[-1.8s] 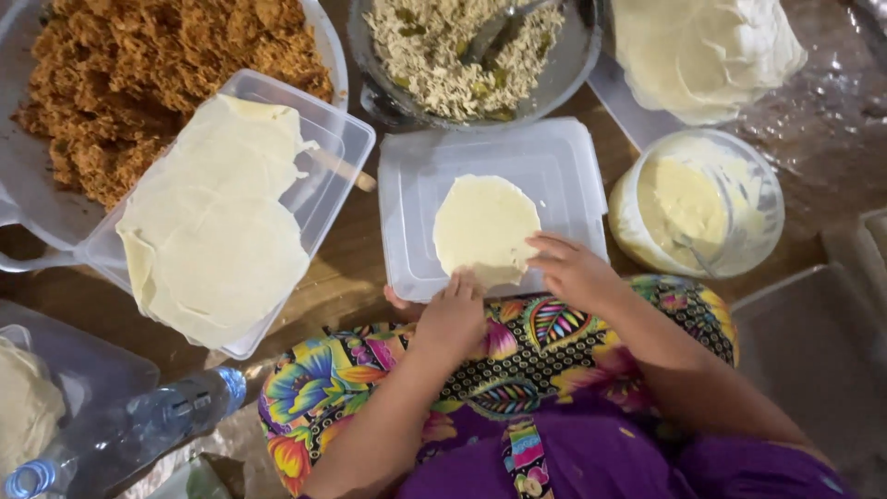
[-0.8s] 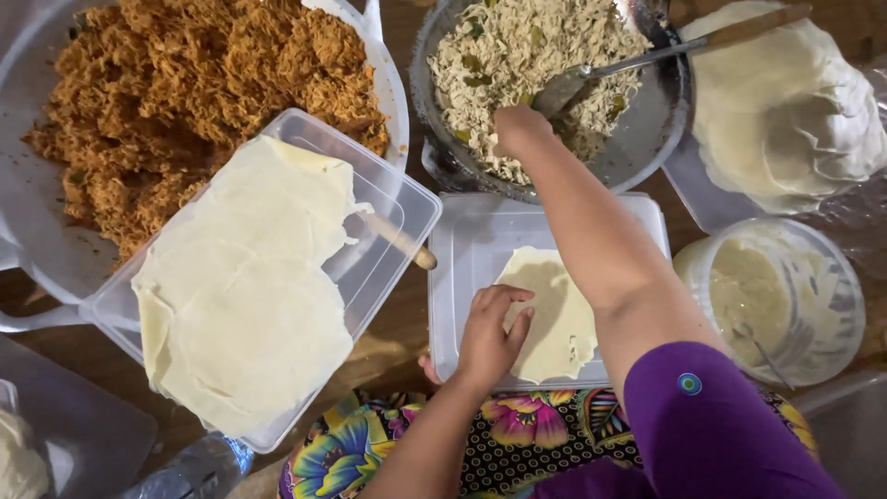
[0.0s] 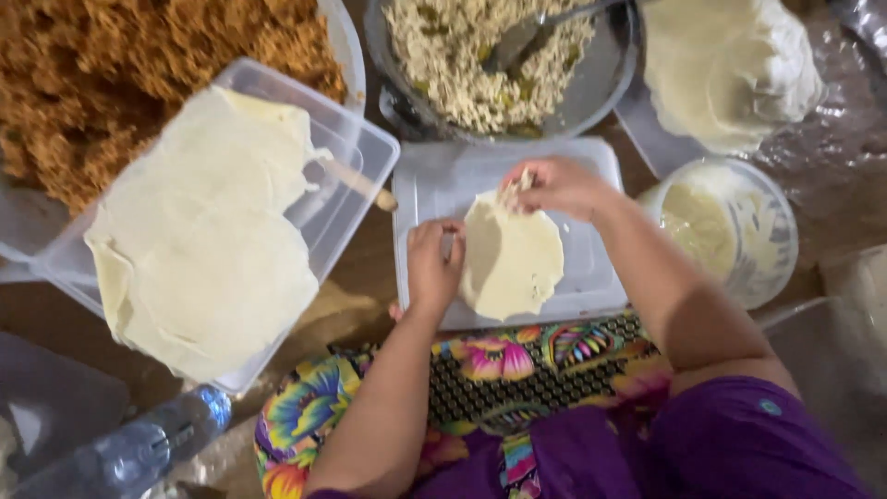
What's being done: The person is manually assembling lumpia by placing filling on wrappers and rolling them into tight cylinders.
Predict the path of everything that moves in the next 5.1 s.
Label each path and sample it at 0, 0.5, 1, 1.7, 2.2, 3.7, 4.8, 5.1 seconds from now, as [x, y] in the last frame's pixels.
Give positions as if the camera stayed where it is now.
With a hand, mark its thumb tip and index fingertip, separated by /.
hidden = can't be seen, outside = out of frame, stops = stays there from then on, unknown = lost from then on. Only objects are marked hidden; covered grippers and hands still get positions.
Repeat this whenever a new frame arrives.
metal spoon: [706, 274] [706, 274] [706, 274] [706, 274] [706, 274] [706, 274] [709, 273] [751, 251]
pinch of shredded chicken filling: [518, 189] [508, 260] [511, 262] [503, 263] [506, 266] [492, 262] [503, 255] [503, 255]
left hand: [461, 240]/[461, 232] [496, 275]/[492, 263] [495, 270]/[496, 258] [492, 271]/[485, 257] [497, 280]/[489, 262] [485, 269]/[485, 260] [496, 241]/[486, 224] [487, 235]/[477, 220]
right hand: [512, 201]/[505, 180] [510, 276]/[504, 259] [538, 266]/[521, 253] [532, 271]/[521, 259] [515, 279]/[511, 254] [533, 270]/[517, 258] [722, 277]/[722, 280] [760, 266]/[755, 268]

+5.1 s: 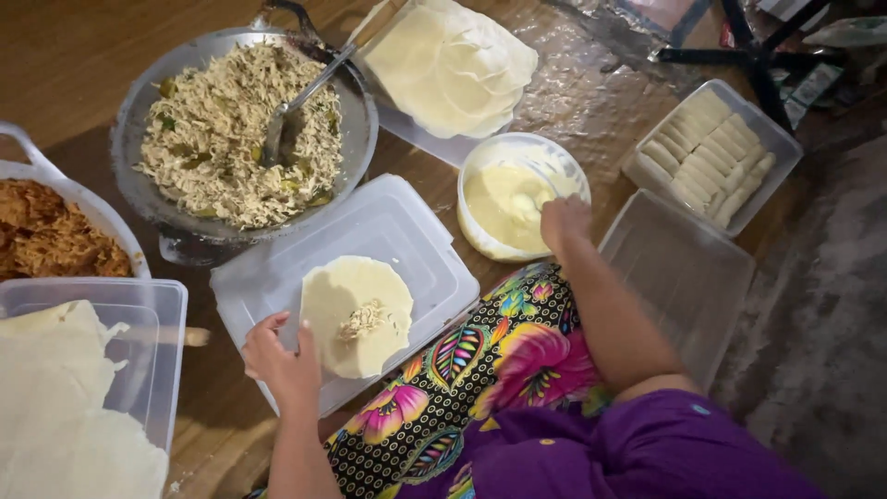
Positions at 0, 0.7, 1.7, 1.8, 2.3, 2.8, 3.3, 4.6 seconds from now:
round lumpia wrapper: [356, 315] [356, 315] [356, 315] [356, 315] [356, 315] [356, 315] [344, 315] [337, 307]
metal spoon: [539, 205] [506, 240] [500, 231] [483, 229] [381, 299] [500, 238] stops
left hand: [305, 324]/[288, 317] [290, 328]/[272, 321] [285, 337]/[263, 331] [278, 339]/[256, 333] [275, 346]/[252, 341] [361, 384]/[350, 378] [351, 380]/[343, 376] [305, 381]/[300, 379]
right hand: [549, 214]/[552, 216] [512, 235]/[516, 241] [510, 238]/[510, 233] [501, 243]/[498, 235] [423, 298]/[414, 299] [518, 233]/[527, 233] [371, 357]/[375, 350] [335, 350]/[325, 342]

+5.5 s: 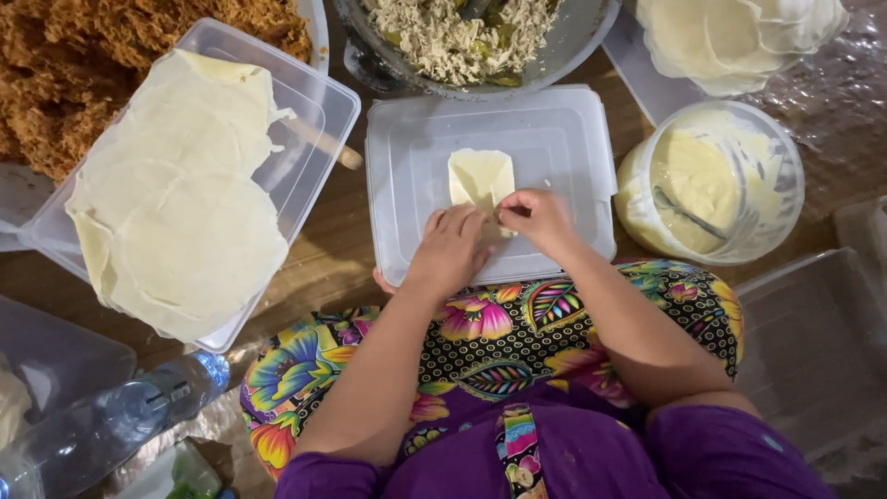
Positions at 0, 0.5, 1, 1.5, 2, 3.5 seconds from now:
round lumpia wrapper: [481, 191] [479, 194] [480, 191] [478, 190] [469, 169] [485, 159]
left hand: [488, 254]/[482, 218] [485, 249]/[472, 218] [477, 236]/[472, 214] [470, 225]/[461, 205] [462, 184]/[467, 175] [503, 173]/[498, 137]
right hand: [502, 217]/[502, 210] [493, 240]/[492, 214] [495, 234]/[494, 215] [501, 215]/[498, 200] [495, 179]/[484, 171] [499, 200]/[507, 113]

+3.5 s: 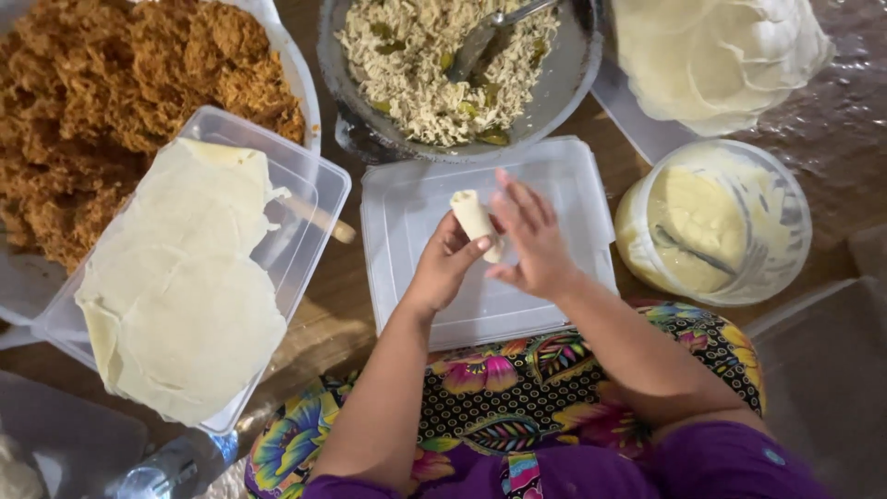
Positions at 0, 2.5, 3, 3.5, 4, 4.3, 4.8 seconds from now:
round lumpia wrapper: [475, 225] [771, 469] [770, 466] hidden hidden hidden hidden
metal spoon: [696, 252] [696, 252] [696, 252] [696, 252] [689, 241] [685, 244] [713, 245]
left hand: [490, 246]/[484, 209] [360, 315]/[364, 307] [374, 320]/[377, 321] [379, 311]/[380, 303] [380, 315]/[380, 307] stops
right hand: [486, 279]/[488, 191] [772, 484]/[778, 473] [768, 482]/[770, 458] [823, 298]/[821, 295] [743, 253]/[744, 249] [731, 264]/[727, 260] [752, 256]/[773, 244]

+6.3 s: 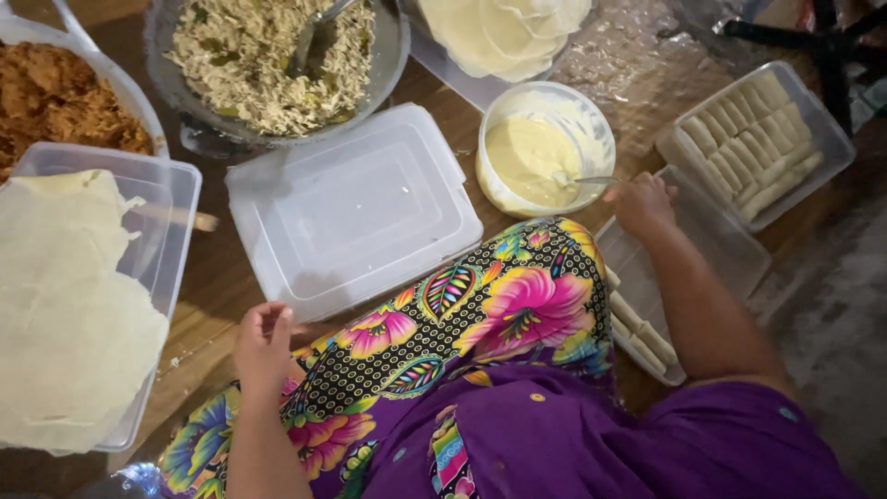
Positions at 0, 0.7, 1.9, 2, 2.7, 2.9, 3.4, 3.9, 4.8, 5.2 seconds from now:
round lumpia wrapper: hidden outside outside outside outside outside outside [227, 331] [327, 238] [310, 238]
left hand: [293, 315]/[285, 310] outside outside outside outside outside outside [99, 389]/[107, 386] [300, 310]/[299, 303] [294, 281]/[284, 254]
right hand: [615, 201]/[622, 202] [110, 282]/[64, 231] outside outside outside outside outside [217, 319]/[222, 321] [369, 277]/[361, 276] [322, 189]/[316, 178]

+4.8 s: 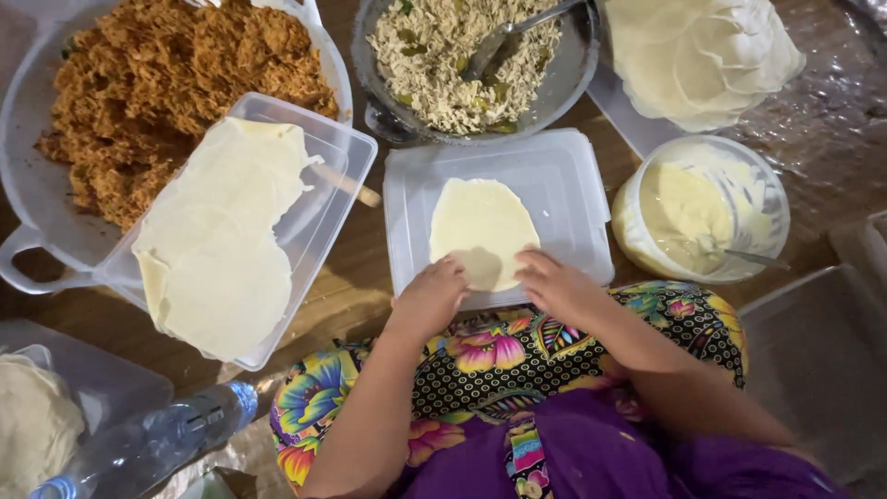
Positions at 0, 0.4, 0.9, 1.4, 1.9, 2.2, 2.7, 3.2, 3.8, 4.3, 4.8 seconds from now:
pinch of shredded chicken filling: hidden hidden hidden [450, 79] [463, 239] [469, 242] [475, 241] [477, 244] [476, 246] [470, 255] [461, 249]
left hand: [462, 294]/[460, 286] [471, 267]/[466, 239] [432, 227]/[435, 218] [436, 240]/[437, 229] [412, 230]/[413, 228] [441, 249]/[433, 245] [467, 261]/[451, 247] [454, 250]/[451, 248] [461, 268]/[447, 230] [449, 272]/[449, 249] [440, 263]/[438, 249]
right hand: [529, 283]/[520, 279] [517, 190]/[514, 179] [437, 124]/[418, 114] [442, 88]/[452, 73] [469, 249]/[461, 235] [487, 235]/[487, 221] [493, 244]/[489, 229] [497, 233]/[496, 220] [486, 215]/[463, 206] [491, 259]/[475, 245] [473, 241]/[462, 222]

